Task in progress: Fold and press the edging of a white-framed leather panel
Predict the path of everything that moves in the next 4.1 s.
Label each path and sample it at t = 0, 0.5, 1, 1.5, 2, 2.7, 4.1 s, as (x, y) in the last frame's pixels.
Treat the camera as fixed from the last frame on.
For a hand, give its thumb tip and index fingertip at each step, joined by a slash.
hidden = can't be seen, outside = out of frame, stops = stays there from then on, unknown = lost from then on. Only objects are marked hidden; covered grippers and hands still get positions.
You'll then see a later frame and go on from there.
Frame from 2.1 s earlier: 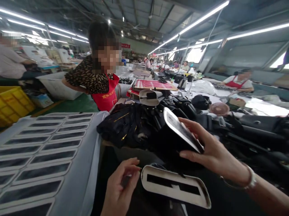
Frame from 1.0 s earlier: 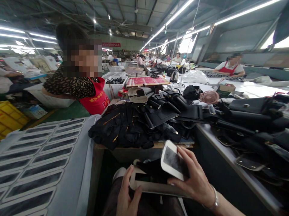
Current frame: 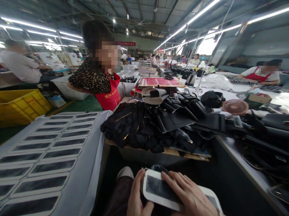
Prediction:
black leather bag body with beige interior: (169, 204) (172, 202) (170, 201) (171, 197) (172, 197) (174, 197) (175, 196)
white-framed panel with black lining: (180, 196) (179, 193) (180, 191) (177, 190) (178, 190) (179, 191) (181, 190)
left hand: (148, 196)/(143, 172) (145, 198)/(143, 172) (147, 201)/(143, 172) (139, 169)/(149, 167) unknown
right hand: outside/(162, 175) (170, 208)/(161, 174) (168, 198)/(159, 175) (167, 196)/(155, 175) (166, 195)/(155, 173) (165, 194)/(155, 174) (163, 191)/(158, 170)

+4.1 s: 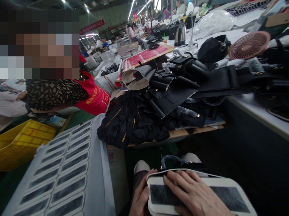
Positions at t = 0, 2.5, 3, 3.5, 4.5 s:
black leather bag body with beige interior: (192, 203) (208, 192) (216, 197) (211, 192) (209, 189)
white-framed panel with black lining: (198, 197) (211, 192) (213, 194) (213, 193) (212, 192)
left hand: (148, 186)/(153, 173) outside/(248, 211) outside/(248, 212) outside/(258, 212) (244, 214)/(242, 203)
right hand: (176, 201)/(162, 180) (235, 185)/(218, 181) unknown

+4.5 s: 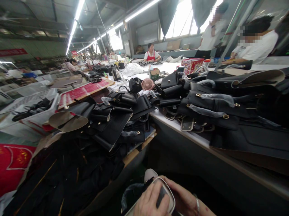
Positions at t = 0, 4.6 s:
black leather bag body with beige interior: (149, 203) outside
white-framed panel with black lining: (151, 203) outside
left hand: (168, 204)/(166, 194) (154, 199)/(151, 181)
right hand: (165, 178)/(156, 180) (132, 189)/(136, 188)

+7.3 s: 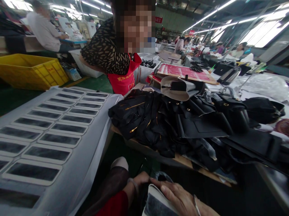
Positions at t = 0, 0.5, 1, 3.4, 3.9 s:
black leather bag body with beige interior: (160, 201) (159, 200) (183, 215) outside hidden
white-framed panel with black lining: (160, 205) (160, 203) outside outside hidden
right hand: (162, 186)/(153, 180) (159, 193)/(149, 178) (195, 214)/(177, 192) unknown

